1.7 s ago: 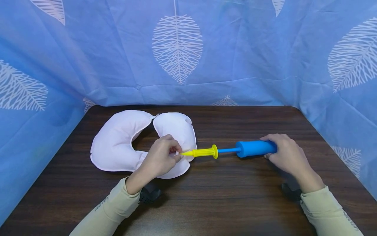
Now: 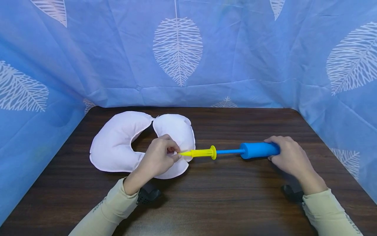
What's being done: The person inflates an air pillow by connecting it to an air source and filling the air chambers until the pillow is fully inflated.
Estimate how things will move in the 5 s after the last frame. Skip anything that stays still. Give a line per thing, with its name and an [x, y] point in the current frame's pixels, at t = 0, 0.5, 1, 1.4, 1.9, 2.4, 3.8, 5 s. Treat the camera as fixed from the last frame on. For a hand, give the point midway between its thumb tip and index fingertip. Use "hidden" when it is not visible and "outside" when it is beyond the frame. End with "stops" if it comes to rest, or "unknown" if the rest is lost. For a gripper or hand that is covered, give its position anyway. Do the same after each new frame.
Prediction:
blue hand pump with yellow nozzle: [245, 151] [224, 153] [234, 151] [249, 149] [232, 151] [224, 153] [224, 153] [236, 150]
right hand: [271, 149] [244, 153] [259, 150] [277, 147] [257, 150] [246, 152] [246, 152] [261, 148]

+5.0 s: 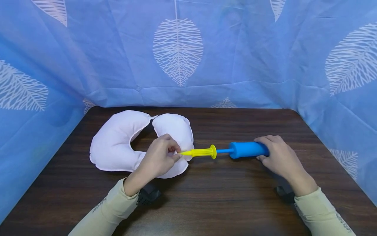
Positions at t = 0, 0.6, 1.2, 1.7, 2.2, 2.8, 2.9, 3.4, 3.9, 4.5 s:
blue hand pump with yellow nozzle: [236, 150] [237, 151] [224, 154] [238, 152] [233, 152] [230, 152] [236, 151] [243, 149] [223, 153] [249, 150]
right hand: [260, 149] [261, 150] [245, 153] [263, 150] [257, 150] [255, 151] [262, 149] [270, 148] [244, 153] [277, 148]

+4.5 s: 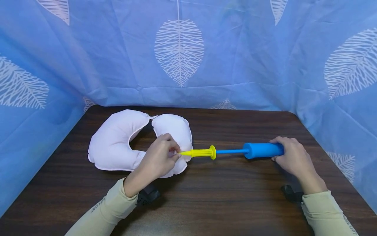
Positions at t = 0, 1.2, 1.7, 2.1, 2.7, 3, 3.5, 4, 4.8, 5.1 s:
blue hand pump with yellow nozzle: [248, 151] [247, 151] [232, 153] [225, 155] [248, 151] [223, 153] [237, 152] [228, 152] [245, 151] [223, 152]
right hand: [276, 150] [274, 150] [257, 152] [249, 154] [273, 150] [247, 152] [263, 151] [251, 151] [269, 150] [246, 151]

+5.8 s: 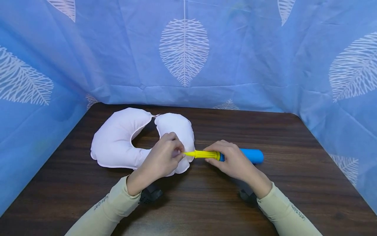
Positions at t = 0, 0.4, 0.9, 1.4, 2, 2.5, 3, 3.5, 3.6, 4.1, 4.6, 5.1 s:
blue hand pump with yellow nozzle: [227, 155] [229, 156] [229, 156] [237, 153] [253, 154] [277, 159] [288, 161] [289, 165] stops
left hand: [187, 155] [189, 156] [189, 156] [184, 154] [179, 150] [180, 152] [181, 152] [182, 152] [182, 152] [183, 153] stops
right hand: [209, 156] [211, 157] [213, 158] [223, 155] [238, 153] [257, 146] [272, 145] [252, 136] [242, 137] [206, 147] [191, 152] [189, 152]

